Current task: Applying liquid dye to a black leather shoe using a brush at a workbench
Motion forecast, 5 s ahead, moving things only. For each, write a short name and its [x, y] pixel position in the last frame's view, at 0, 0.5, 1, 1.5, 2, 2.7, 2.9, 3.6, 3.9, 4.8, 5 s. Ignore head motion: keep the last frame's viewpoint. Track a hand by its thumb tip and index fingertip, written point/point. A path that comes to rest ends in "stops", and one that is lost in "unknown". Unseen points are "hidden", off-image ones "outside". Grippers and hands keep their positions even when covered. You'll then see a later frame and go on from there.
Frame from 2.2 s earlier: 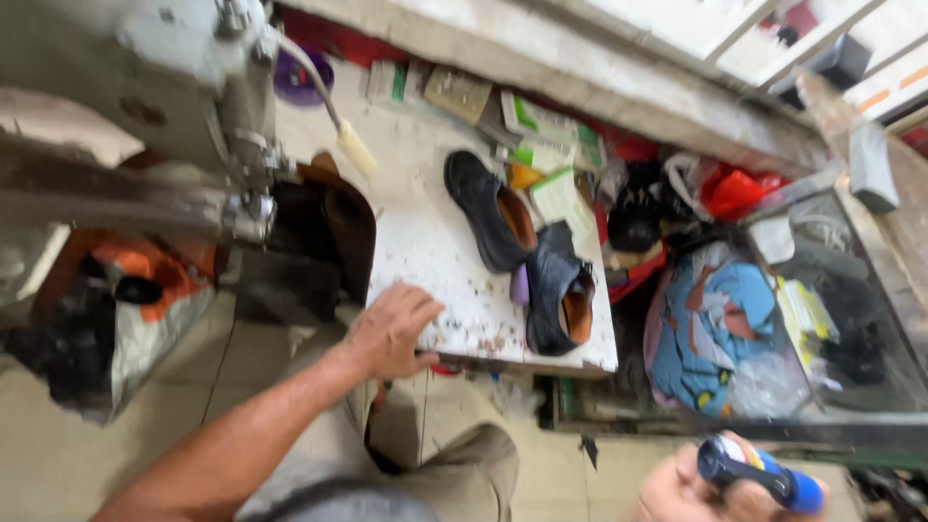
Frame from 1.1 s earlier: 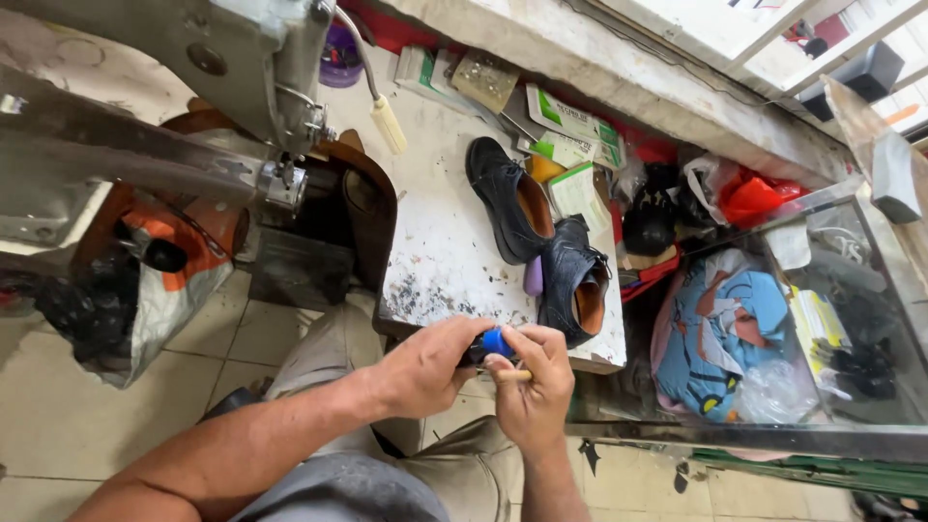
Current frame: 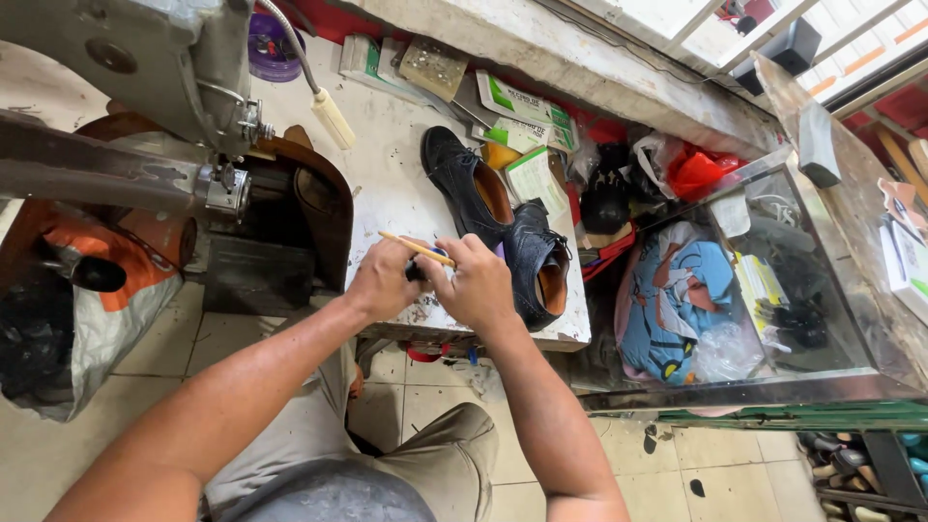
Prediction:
small dark dye bottle: [415, 270] [408, 267] [412, 269] [411, 268] [413, 268] [415, 267] [415, 268] [417, 268] [417, 268] [418, 262] [440, 272]
blue bottle cap: hidden [431, 255] [431, 255] [432, 254] [440, 250] [460, 296] stops
wooden-handled brush: [420, 249] [408, 236] [419, 231] [420, 228] [436, 221] [467, 281] [491, 319] [690, 475] [591, 474] [432, 238] [469, 252]
black leather shoe: [536, 267] [536, 267] [536, 267] [536, 267] [536, 267] [536, 267] [536, 267] [603, 331] [462, 476] [242, 376] [279, 366]
left hand: [439, 277]/[433, 252] [423, 279]/[412, 241] [426, 284]/[410, 240] [427, 284]/[409, 241] [427, 283]/[408, 242] [424, 285]/[406, 242] [425, 286]/[405, 240] [417, 316]/[406, 275] outside/[484, 408] [274, 445]/[228, 334] [277, 389]/[287, 335]
right hand: [426, 262]/[433, 242] [420, 264]/[420, 239] [427, 266]/[421, 248] [426, 266]/[414, 244] [435, 261]/[432, 245] [453, 301]/[469, 291] [476, 314]/[496, 302] [605, 424]/[646, 418] [518, 515]/[517, 453] [408, 268]/[437, 238] [431, 276]/[465, 247]

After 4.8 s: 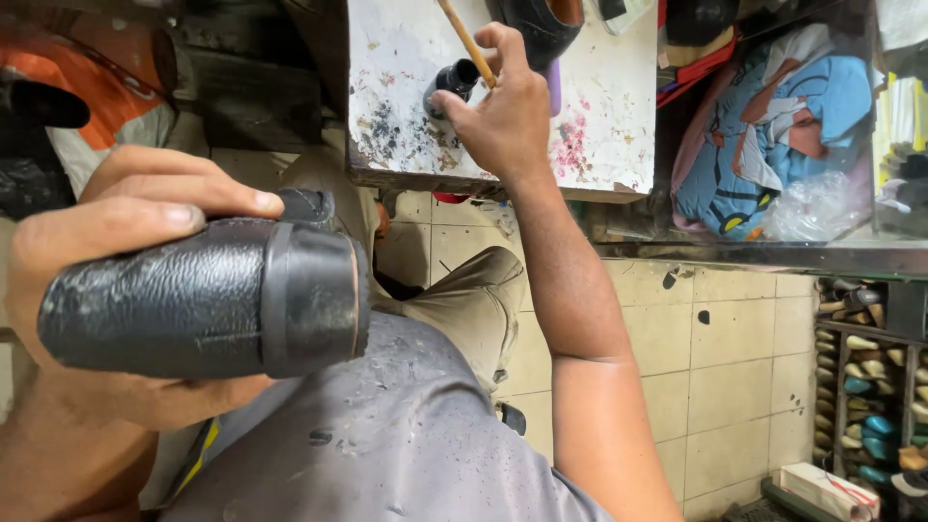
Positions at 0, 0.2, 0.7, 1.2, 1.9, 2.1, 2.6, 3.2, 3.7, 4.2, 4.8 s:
small dark dye bottle: [451, 87] [482, 102] [593, 144] stops
wooden-handled brush: [470, 46] [523, 70] [639, 119] [767, 178] [719, 145] [704, 123] [739, 140] [715, 170] [588, 172] [586, 175] [585, 157]
black leather shoe: [210, 290] [272, 270] [481, 116] [447, 127] [437, 107] [437, 104] [439, 102] [428, 99] [420, 118] [426, 119] [432, 117]
left hand: [283, 361]/[174, 225] [266, 306]/[270, 218] [450, 180]/[434, 152] [419, 223]/[433, 193] [418, 191]/[431, 176] [416, 188]/[431, 173] [421, 192]/[429, 172] [424, 192]/[436, 170] [410, 180]/[434, 175] [419, 179]/[439, 177] [410, 184]/[439, 177]
right hand: [436, 95]/[476, 47] [468, 108]/[517, 62] [582, 138]/[624, 125] [729, 165]/[688, 169] [660, 138]/[654, 138] [643, 137]/[645, 132] [686, 138]/[701, 130] [686, 140]/[691, 152] [511, 173]/[526, 166] [505, 174]/[520, 178] [506, 152]/[523, 158]

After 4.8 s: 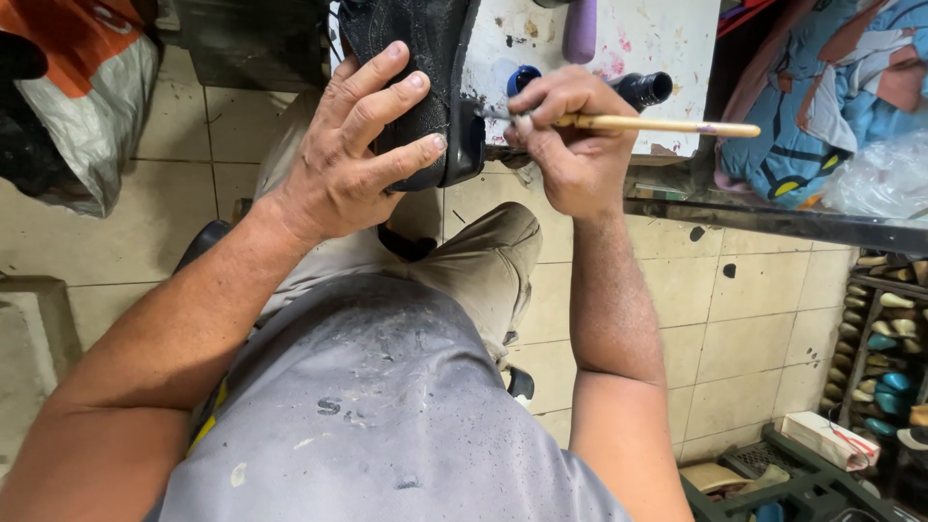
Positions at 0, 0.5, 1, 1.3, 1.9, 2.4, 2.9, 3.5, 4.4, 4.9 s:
wooden-handled brush: [618, 122] [622, 111] [623, 118] [617, 121] [608, 121] [600, 187] [633, 151] [597, 204] [542, 238] [574, 254]
black leather shoe: [415, 84] [414, 78] [418, 84] [417, 85] [416, 81] [417, 86] [419, 83] [422, 89] [423, 91] [428, 100]
left hand: [404, 150]/[436, 145] [407, 158]/[437, 146] [415, 152]/[440, 145] [414, 150]/[440, 146] [409, 152]/[438, 145] [418, 150]/[441, 146] [420, 156]/[442, 146] [417, 148]/[442, 142] [420, 147]/[442, 141] [437, 149]/[444, 125]
right hand: [518, 114]/[539, 122] [522, 112]/[541, 120] [511, 128]/[529, 142] [504, 127]/[523, 143] [505, 103]/[524, 117] [511, 183]/[524, 198] [527, 135]/[538, 150] [494, 185]/[507, 198] [487, 216]/[492, 224] [502, 223]/[515, 234]

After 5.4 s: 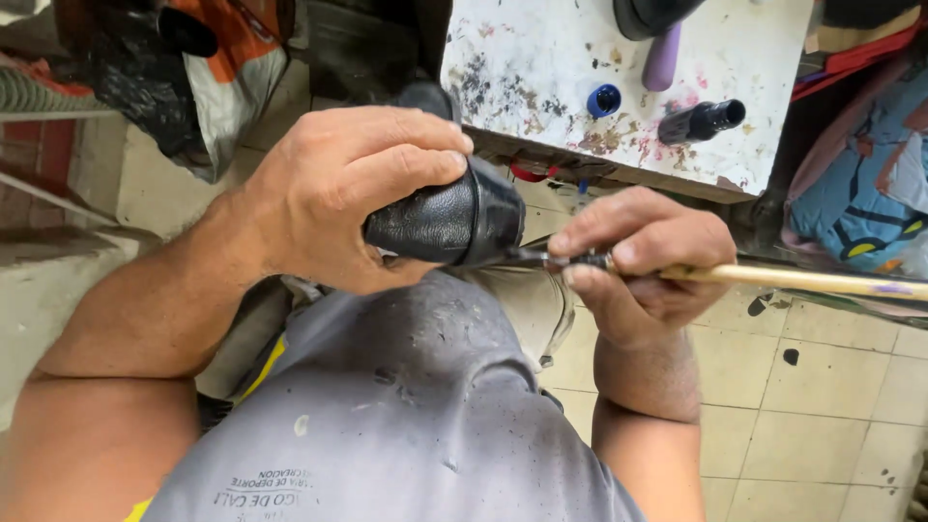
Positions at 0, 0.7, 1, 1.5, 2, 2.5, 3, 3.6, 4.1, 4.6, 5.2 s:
wooden-handled brush: [718, 273] [630, 235] [628, 203] [617, 229] [618, 224] [594, 234] [589, 220] [605, 245] [624, 239] [598, 230] [595, 227]
black leather shoe: [442, 196] [432, 216] [436, 213] [436, 208] [435, 207] [440, 217] [443, 216] [445, 216] [442, 200] [432, 197] [425, 191]
left hand: [450, 229]/[453, 167] [434, 254]/[440, 188] [436, 244]/[444, 188] [441, 237]/[454, 201] [441, 258]/[450, 230] [426, 266]/[446, 261] [426, 263]/[449, 259] [446, 267]/[455, 236] [446, 224]/[453, 203] [438, 227]/[445, 207] [418, 228]/[438, 223]
right hand: [580, 263]/[631, 247] [510, 245]/[538, 260] [521, 221]/[545, 231] [500, 229]/[528, 240] [514, 229]/[541, 232] [514, 238]/[536, 239] [512, 232]/[538, 227] [506, 251]/[531, 260] [522, 233]/[544, 237] [510, 225]/[535, 232] [502, 231]/[530, 235]

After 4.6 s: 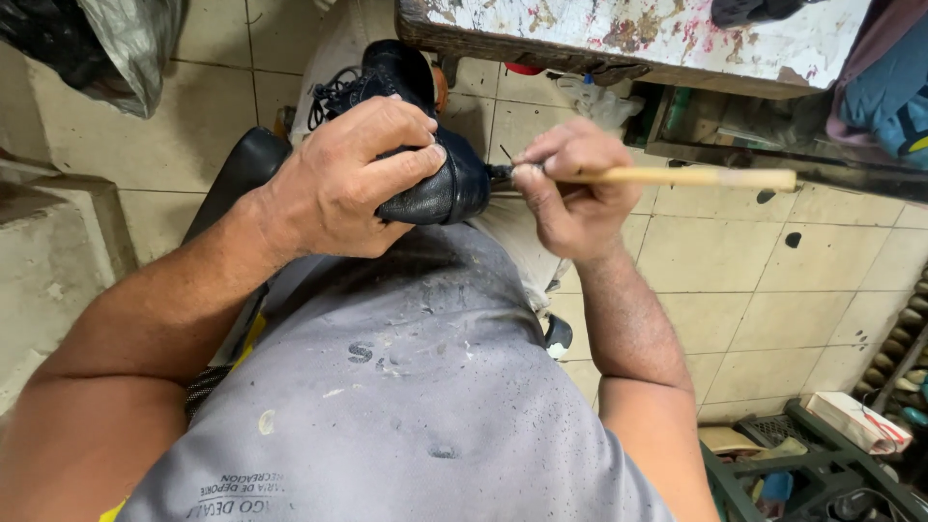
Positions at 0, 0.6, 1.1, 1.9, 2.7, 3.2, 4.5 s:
wooden-handled brush: [638, 175] [632, 170] [608, 153] [621, 222] [641, 176] [591, 136] outside
black leather shoe: [418, 145] [407, 135] [398, 143] [434, 165] [449, 166] [428, 161] [418, 96]
left hand: [430, 184]/[437, 158] [405, 184]/[429, 177] [412, 191]/[429, 190] [446, 215]/[442, 143] [449, 204]/[454, 136] [413, 229]/[441, 212] [446, 151]/[424, 27]
right hand: [521, 174]/[554, 181] [512, 181]/[548, 184] [496, 173]/[526, 176] [502, 212]/[531, 230] [507, 189]/[539, 199] [503, 148]/[529, 143] outside

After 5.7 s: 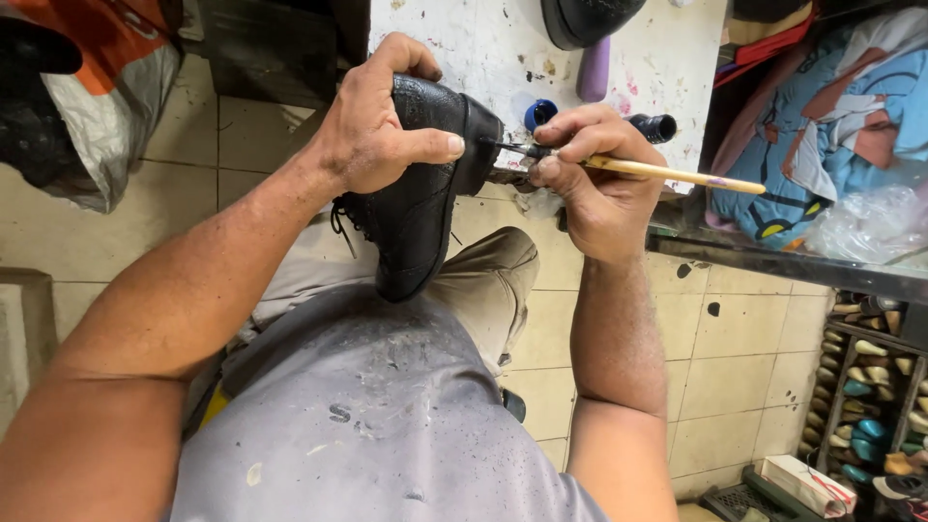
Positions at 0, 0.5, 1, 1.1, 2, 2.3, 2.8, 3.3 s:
wooden-handled brush: [629, 167] [639, 182] [628, 217] [632, 206] [633, 234] [634, 287] [605, 263] [593, 276]
black leather shoe: [423, 181] [427, 180] [430, 190] [430, 195] [427, 221] [427, 228] [414, 219] [415, 220]
left hand: [452, 147]/[430, 82] [451, 146]/[425, 85] [441, 184]/[430, 116] [439, 197]/[433, 130] [433, 252]/[426, 186] [447, 217]/[438, 146] [447, 180]/[427, 125] [443, 186]/[427, 131]
right hand: [541, 161]/[565, 158] [539, 157]/[563, 159] [542, 191]/[572, 198] [539, 194]/[569, 198] [531, 225]/[571, 225] [525, 247]/[560, 256] [500, 236]/[521, 255] [501, 257]/[527, 269]

